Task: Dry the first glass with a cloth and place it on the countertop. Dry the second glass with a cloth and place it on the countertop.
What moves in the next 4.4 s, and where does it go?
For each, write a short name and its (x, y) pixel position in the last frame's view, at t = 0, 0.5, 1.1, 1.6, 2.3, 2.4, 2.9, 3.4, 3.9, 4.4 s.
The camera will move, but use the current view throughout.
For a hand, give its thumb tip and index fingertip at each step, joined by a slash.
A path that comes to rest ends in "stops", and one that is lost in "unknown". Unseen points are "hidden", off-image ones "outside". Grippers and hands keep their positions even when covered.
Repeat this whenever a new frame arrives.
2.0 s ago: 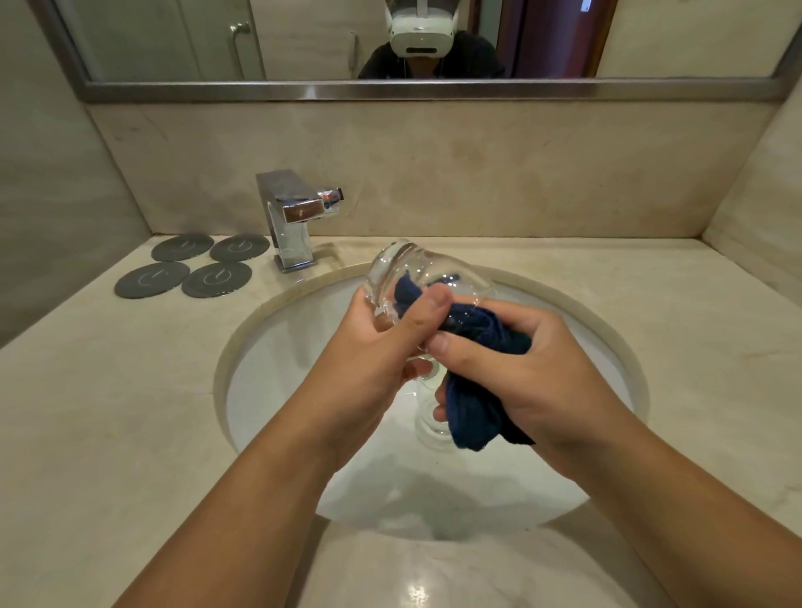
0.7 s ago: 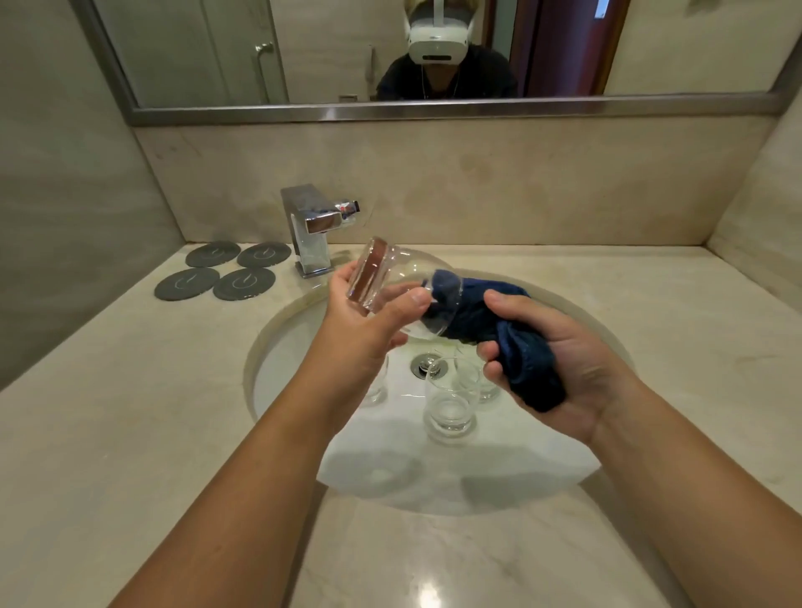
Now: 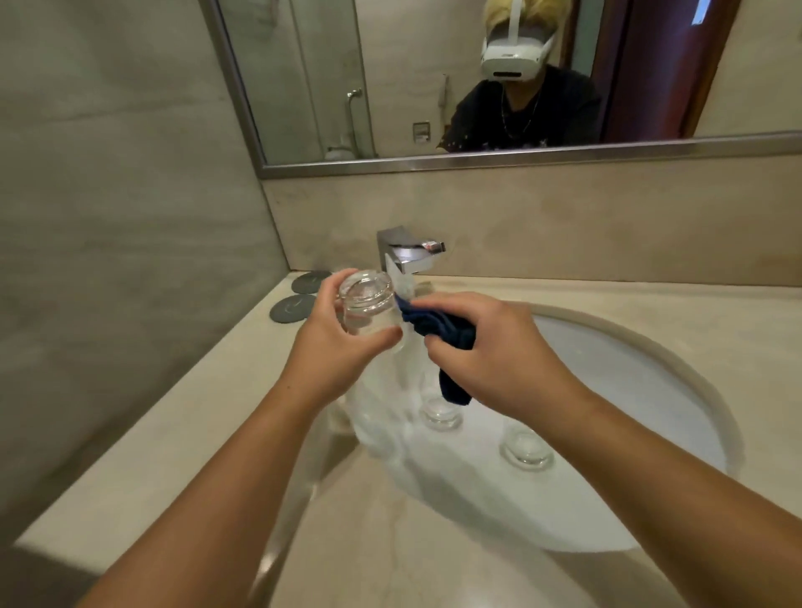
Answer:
clear drinking glass: (370, 310) (301, 271) (306, 262) stops
clear drinking glass: (439, 400) (439, 400) (439, 400) (439, 400) (439, 400) (439, 400) (444, 397) (462, 368) (463, 402) (491, 392)
dark blue cloth: (445, 341) (366, 336) (364, 330) (390, 331) (533, 360) (533, 364) (526, 364) (530, 364) (521, 380) (529, 378)
left hand: (398, 332)/(367, 275) (321, 281)/(285, 254) (324, 269)/(293, 250) (316, 263)/(277, 241) (452, 374)/(433, 337) (453, 396)/(424, 346) (461, 407)/(428, 363) (477, 355)/(456, 328) (477, 439)/(481, 371) (515, 436)/(502, 331)
right hand: (433, 340)/(409, 303) (361, 347)/(340, 313) (359, 344)/(340, 313) (384, 343)/(364, 311) (527, 358)/(515, 325) (525, 362)/(515, 327) (521, 358)/(512, 326) (526, 352)/(517, 332) (513, 363)/(500, 345) (500, 362)/(493, 343)

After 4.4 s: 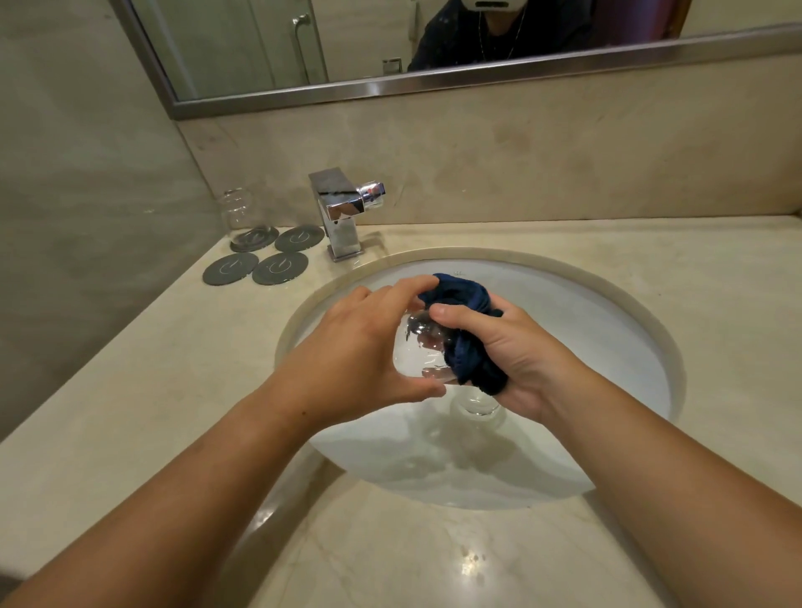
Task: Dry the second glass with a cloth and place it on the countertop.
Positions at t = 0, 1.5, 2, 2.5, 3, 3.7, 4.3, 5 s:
clear drinking glass: (420, 346) (398, 344) (401, 331) (373, 318) (379, 310) (370, 302) (378, 307) (377, 297)
dark blue cloth: (466, 328) (441, 321) (460, 329) (412, 328) (423, 334) (414, 334) (413, 328) (416, 326)
left hand: (446, 392)/(435, 279) (431, 358)/(401, 305) (423, 337)/(406, 304) (394, 303)/(383, 299) (371, 280)/(374, 291) (381, 295)/(374, 272) (397, 301)/(371, 280) (379, 294)/(372, 275)
right hand: (432, 313)/(429, 293) (426, 311)/(410, 305) (446, 293)/(430, 303) (418, 297)/(393, 261) (424, 299)/(408, 261) (421, 299)/(407, 253) (414, 308)/(405, 262) (419, 301)/(408, 253)

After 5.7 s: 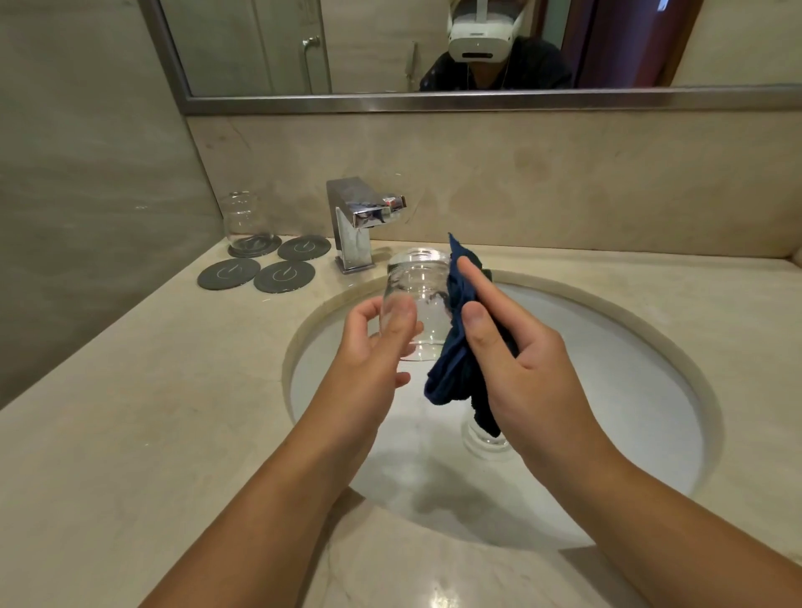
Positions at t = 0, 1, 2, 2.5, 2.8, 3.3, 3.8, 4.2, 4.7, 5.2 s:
clear drinking glass: (417, 305) (427, 293) (427, 300) (423, 296) (423, 302) (422, 299) (418, 301) (429, 293) stops
dark blue cloth: (460, 338) (478, 337) (470, 337) (472, 337) (465, 337) (471, 340) (466, 336) (476, 333) (478, 335) (478, 341)
left hand: (412, 297)/(411, 295) (419, 297)/(406, 271) (426, 299)/(416, 294) (412, 311)/(418, 300) (421, 306)/(414, 295) (416, 298)/(424, 294) (437, 324)/(395, 283) (428, 310)/(418, 280) (425, 313)/(400, 276) (427, 316)/(417, 284)
right hand: (467, 308)/(462, 257) (487, 294)/(473, 248) (484, 298)/(478, 249) (481, 293)/(465, 249) (474, 304)/(462, 256) (480, 296)/(464, 249) (477, 300)/(464, 251) (492, 293)/(477, 249) (486, 292)/(466, 251) (490, 289)/(470, 248)

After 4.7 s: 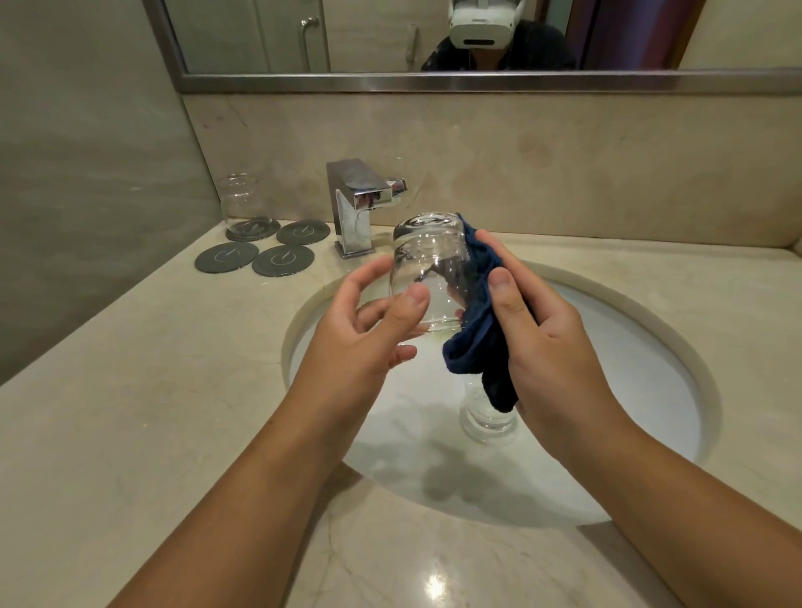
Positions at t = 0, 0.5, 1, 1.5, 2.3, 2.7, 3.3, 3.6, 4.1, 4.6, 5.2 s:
left hand: (428, 292)/(402, 258) (430, 295)/(419, 266) (426, 292)/(405, 254) (448, 285)/(407, 259) (445, 287)/(399, 260) (413, 285)/(424, 267) (420, 269)/(412, 274) (428, 291)/(411, 273) (427, 282)/(418, 279) (426, 278)/(432, 283) (416, 265)/(430, 272)
right hand: (490, 273)/(470, 231) (493, 270)/(473, 228) (503, 263)/(484, 231) (484, 279)/(476, 229) (491, 271)/(474, 225) (489, 275)/(473, 238) (491, 274)/(474, 240) (489, 275)/(473, 235) (491, 275)/(474, 233) (500, 268)/(478, 236) (501, 271)/(473, 245)

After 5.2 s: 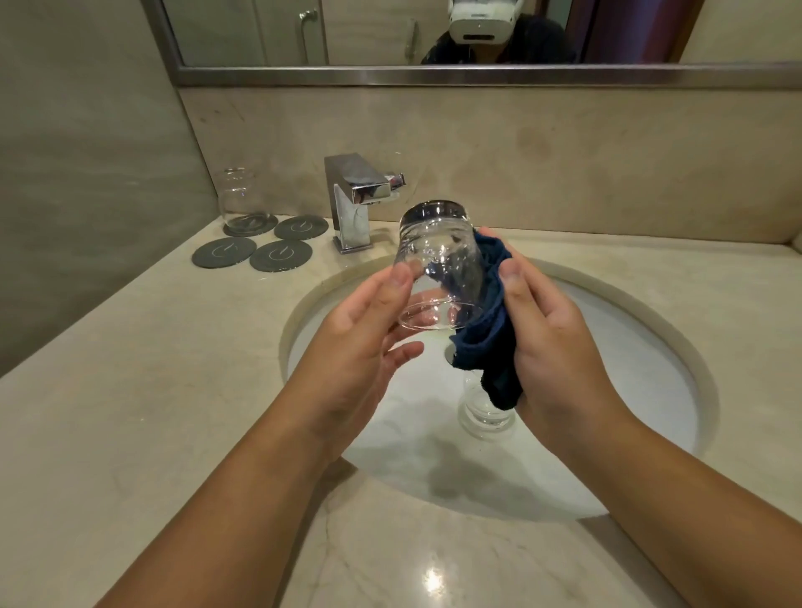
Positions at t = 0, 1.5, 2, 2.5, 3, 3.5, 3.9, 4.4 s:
clear drinking glass: (439, 265) (445, 269) (435, 271) (421, 290) (374, 275) (408, 278) (436, 291) (440, 279)
dark blue cloth: (489, 321) (496, 325) (488, 324) (480, 318) (517, 284) (461, 344) (469, 376) (491, 355)
left hand: (414, 259)/(429, 267) (403, 274)/(415, 255) (417, 265)/(405, 257) (432, 276)/(424, 285) (371, 257)/(373, 257) (416, 270)/(397, 256) (457, 311)/(410, 249) (453, 309)/(396, 238)
right hand: (500, 265)/(471, 240) (504, 268)/(465, 259) (496, 267)/(465, 243) (485, 274)/(464, 237) (542, 243)/(519, 222) (458, 306)/(424, 270) (441, 314)/(404, 281) (499, 318)/(422, 294)

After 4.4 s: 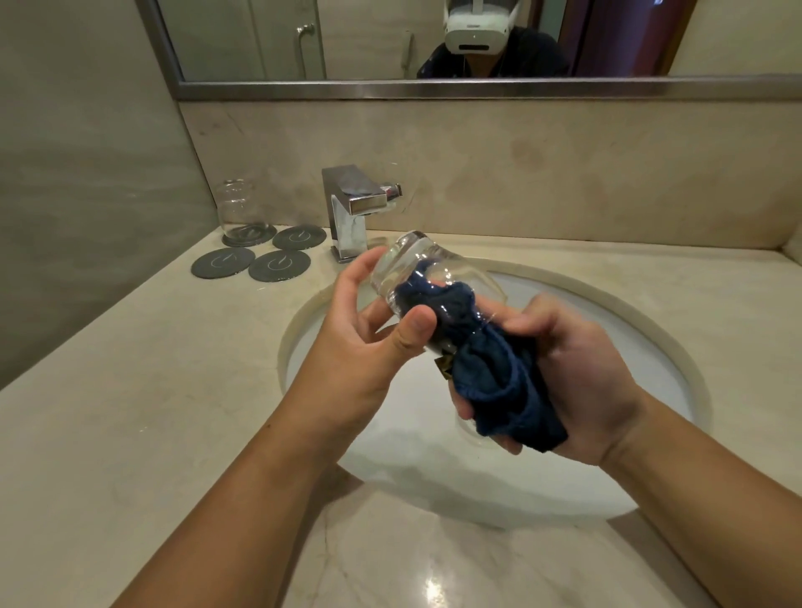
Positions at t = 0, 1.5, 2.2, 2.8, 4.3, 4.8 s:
clear drinking glass: (436, 290) (440, 278) (443, 277) (451, 273) (439, 289) (441, 281)
dark blue cloth: (486, 364) (476, 356) (471, 353) (479, 344) (465, 363) (474, 355)
left hand: (448, 320)/(393, 249) (448, 318)/(403, 247) (454, 315)/(390, 232) (447, 321)/(408, 244) (448, 319)/(397, 244) (454, 315)/(400, 245)
right hand: (493, 328)/(418, 304) (437, 361)/(419, 282) (428, 359)/(413, 293) (455, 366)/(428, 290) (416, 372)/(407, 309) (443, 363)/(414, 296)

